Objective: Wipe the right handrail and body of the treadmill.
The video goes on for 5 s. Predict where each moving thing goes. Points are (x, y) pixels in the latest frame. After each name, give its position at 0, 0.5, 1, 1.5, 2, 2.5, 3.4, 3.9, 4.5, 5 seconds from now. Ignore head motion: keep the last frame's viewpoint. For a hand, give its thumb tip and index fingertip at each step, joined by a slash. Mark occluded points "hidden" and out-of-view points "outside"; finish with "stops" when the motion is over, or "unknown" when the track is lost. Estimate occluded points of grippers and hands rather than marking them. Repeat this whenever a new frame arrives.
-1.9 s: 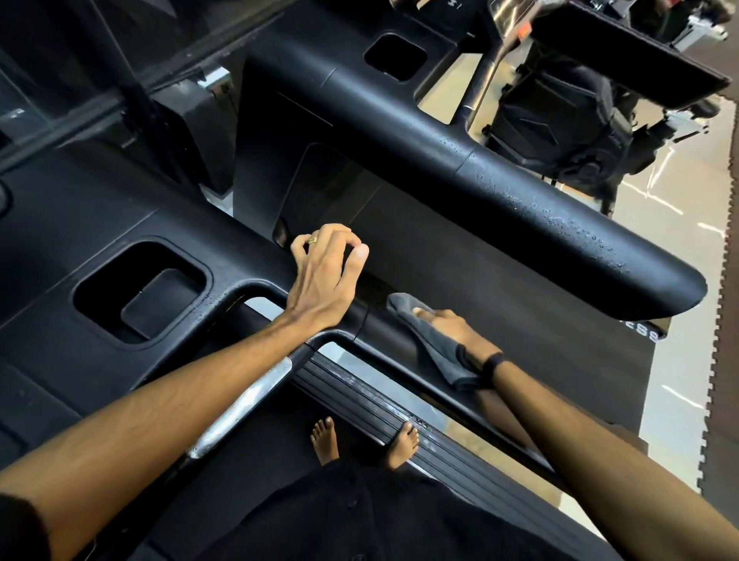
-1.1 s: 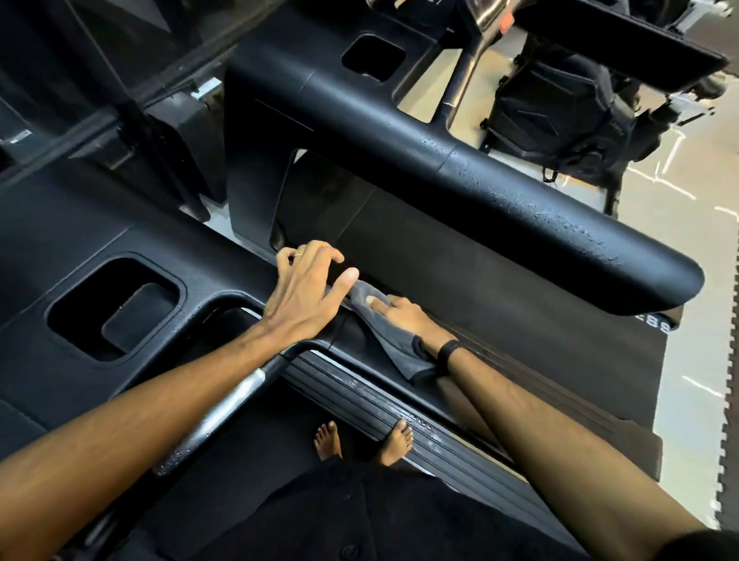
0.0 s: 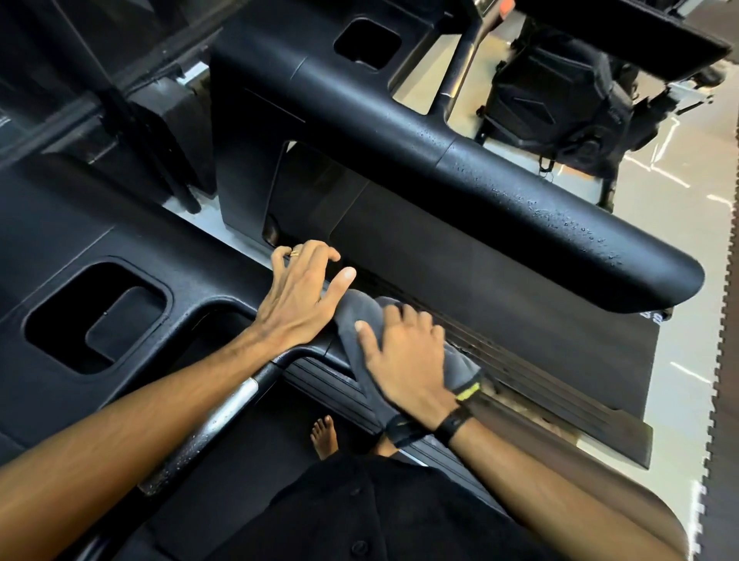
gray cleaning cloth with yellow trim: (398, 361) (424, 354) (370, 334) (424, 370) (437, 361) (373, 341) (372, 337) (439, 368) (438, 361) (406, 357)
left hand: (346, 268)/(336, 263) (341, 265)/(333, 262) (341, 263)/(331, 261) (343, 263)/(333, 262) (338, 262)/(331, 265) (339, 261)/(331, 264) (335, 259)/(331, 263) (339, 259)/(331, 261) (346, 268)/(339, 267) (360, 282)/(358, 272)
right hand: (363, 323)/(385, 318) (402, 320)/(408, 331) (341, 288)/(351, 300) (385, 327)/(404, 326) (405, 323)/(411, 335) (336, 296)/(354, 301) (335, 289)/(351, 300) (397, 326)/(416, 334) (402, 330)/(402, 340) (375, 307)/(392, 320)

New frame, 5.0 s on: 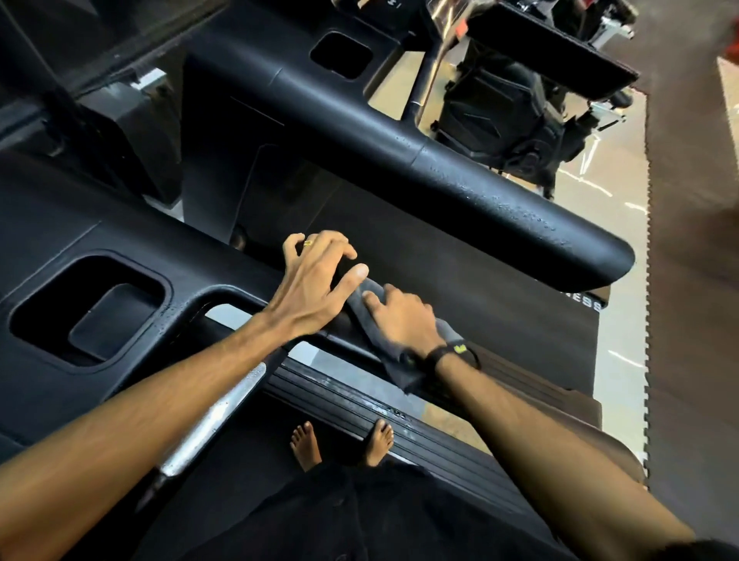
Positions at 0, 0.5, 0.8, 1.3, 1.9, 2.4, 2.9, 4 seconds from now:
gray cleaning cloth with yellow trim: (397, 338) (521, 391) (475, 390) (598, 439) (492, 389) (300, 309) (341, 297) (304, 277)
left hand: (360, 263)/(353, 258) (426, 292)/(414, 281) (494, 301)/(477, 290) (501, 316)/(480, 309) (284, 240)/(281, 253) (183, 201)/(183, 212) (189, 204)/(181, 206) (186, 203)/(179, 205)
right hand: (367, 293)/(381, 306) (488, 350)/(495, 366) (442, 339)/(451, 345) (574, 394)/(575, 404) (457, 347)/(470, 346) (265, 269)/(295, 272) (314, 269)/(327, 287) (273, 257)/(281, 269)

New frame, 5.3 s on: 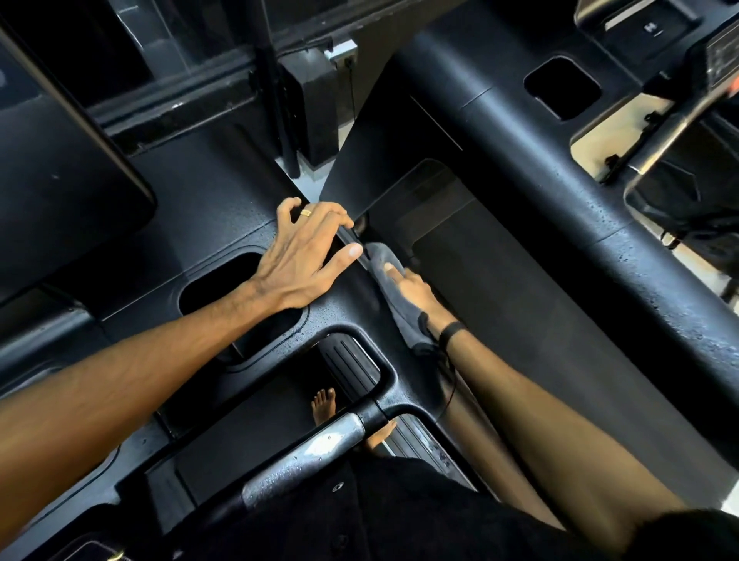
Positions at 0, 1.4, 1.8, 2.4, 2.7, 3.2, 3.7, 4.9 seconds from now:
gray cleaning cloth with yellow trim: (400, 298) (408, 299) (400, 318) (430, 357) (374, 293) (385, 309) (449, 369) (394, 290)
right hand: (388, 269)/(395, 278) (391, 272)/(399, 281) (371, 282)/(393, 282) (394, 311)/(417, 312) (345, 259)/(369, 252) (350, 271)/(376, 267) (431, 333)/(448, 342) (377, 255)/(386, 266)

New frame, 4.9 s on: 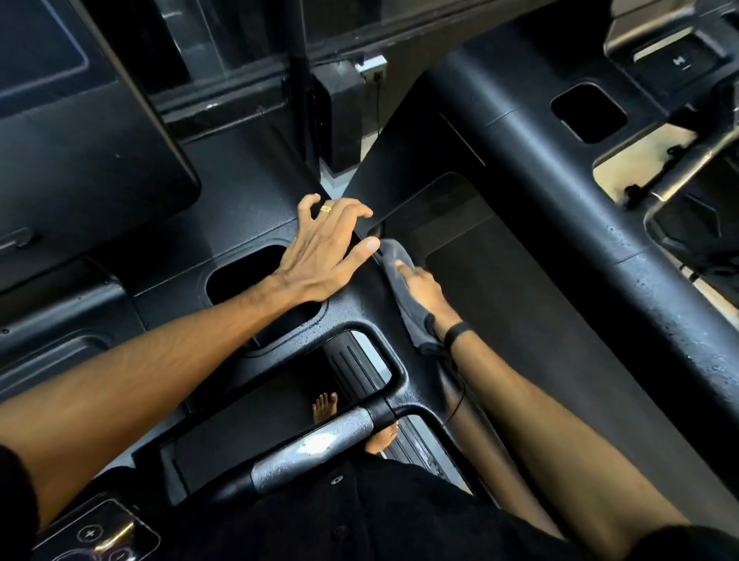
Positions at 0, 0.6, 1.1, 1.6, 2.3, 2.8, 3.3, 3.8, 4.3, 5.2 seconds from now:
gray cleaning cloth with yellow trim: (409, 297) (372, 287) (402, 294) (357, 250) (351, 263) (385, 269) (307, 185) (325, 224) (280, 158) (386, 302)
left hand: (372, 234)/(365, 215) (303, 196)/(280, 175) (266, 264)/(225, 198) (263, 263)/(232, 208) (274, 286)/(264, 235) (273, 287)/(265, 233) (270, 288)/(264, 234) (274, 285)/(264, 233) (267, 277)/(265, 237) (276, 288)/(274, 254)
right hand: (396, 261)/(402, 273) (343, 262)/(367, 257) (392, 259)/(405, 272) (336, 221)/(359, 219) (313, 232)/(339, 221) (372, 239)/(388, 249) (293, 161)/(310, 158) (280, 199)/(313, 181) (248, 135)/(267, 120) (354, 281)/(368, 249)

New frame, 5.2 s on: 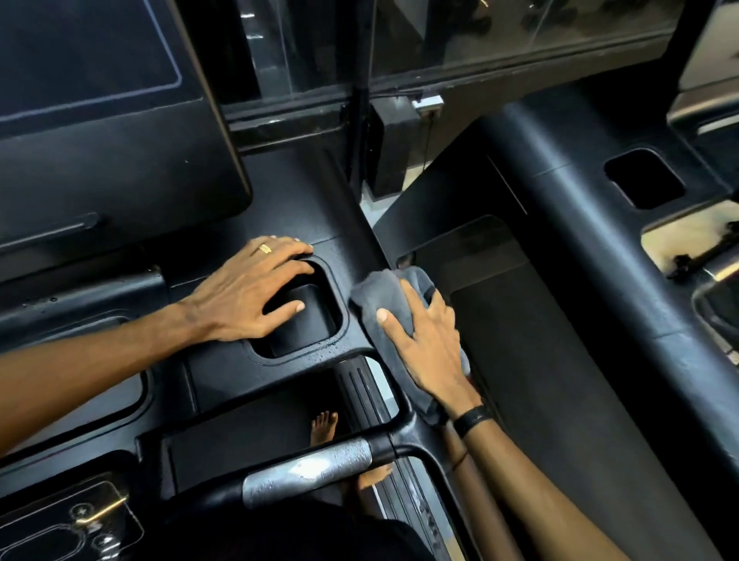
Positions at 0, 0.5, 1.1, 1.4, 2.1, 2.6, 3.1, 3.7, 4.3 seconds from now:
gray cleaning cloth with yellow trim: (406, 335) (408, 337) (435, 348) (435, 376) (391, 365) (395, 368) (414, 334) (358, 217) (361, 267)
left hand: (302, 302)/(306, 269) (304, 305)/(307, 273) (306, 302)/(304, 271) (307, 300)/(306, 269) (307, 305)/(307, 271) (308, 301)/(308, 266) (307, 301)/(298, 281) (311, 298)/(297, 279) (290, 304)/(264, 313)
right hand: (378, 309)/(397, 279) (396, 298)/(409, 289) (430, 316)/(421, 319) (415, 327)/(432, 327) (375, 326)/(403, 302) (350, 330)/(404, 312) (398, 291)/(422, 299) (341, 174)/(364, 191) (330, 243)/(356, 219)

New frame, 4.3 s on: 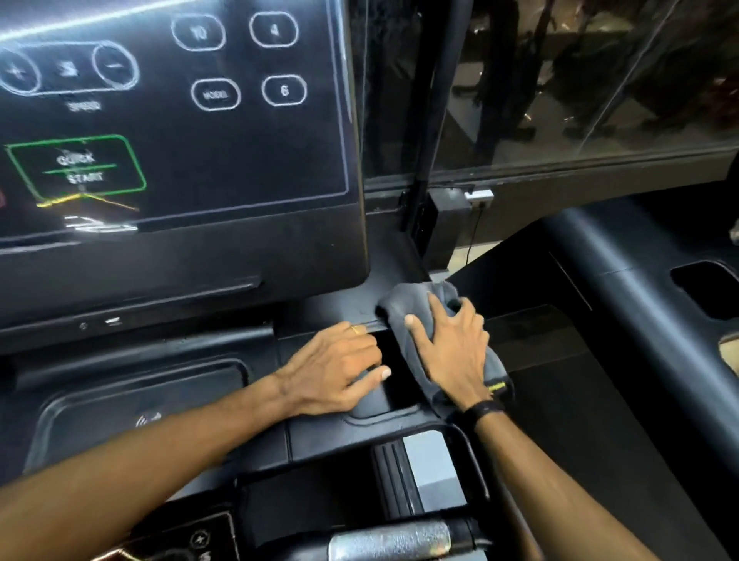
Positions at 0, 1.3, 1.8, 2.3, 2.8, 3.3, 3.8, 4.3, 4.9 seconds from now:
gray cleaning cloth with yellow trim: (436, 341) (385, 437) (442, 331) (469, 380) (446, 417) (412, 377) (410, 391) (462, 361) (415, 339)
left hand: (385, 368)/(360, 373) (251, 380)/(253, 389) (294, 377)/(277, 388) (326, 379)/(304, 390) (309, 370)/(286, 384) (292, 361)/(271, 380) (283, 363)/(260, 375) (299, 370)/(271, 381) (304, 378)/(284, 389)
right hand: (413, 316)/(435, 297) (351, 442)/(346, 390) (418, 306)/(436, 286) (455, 351)/(472, 341) (402, 393)/(410, 360) (356, 374)/(365, 371) (354, 377)/(362, 362) (446, 322)/(460, 327) (381, 318)/(399, 284)

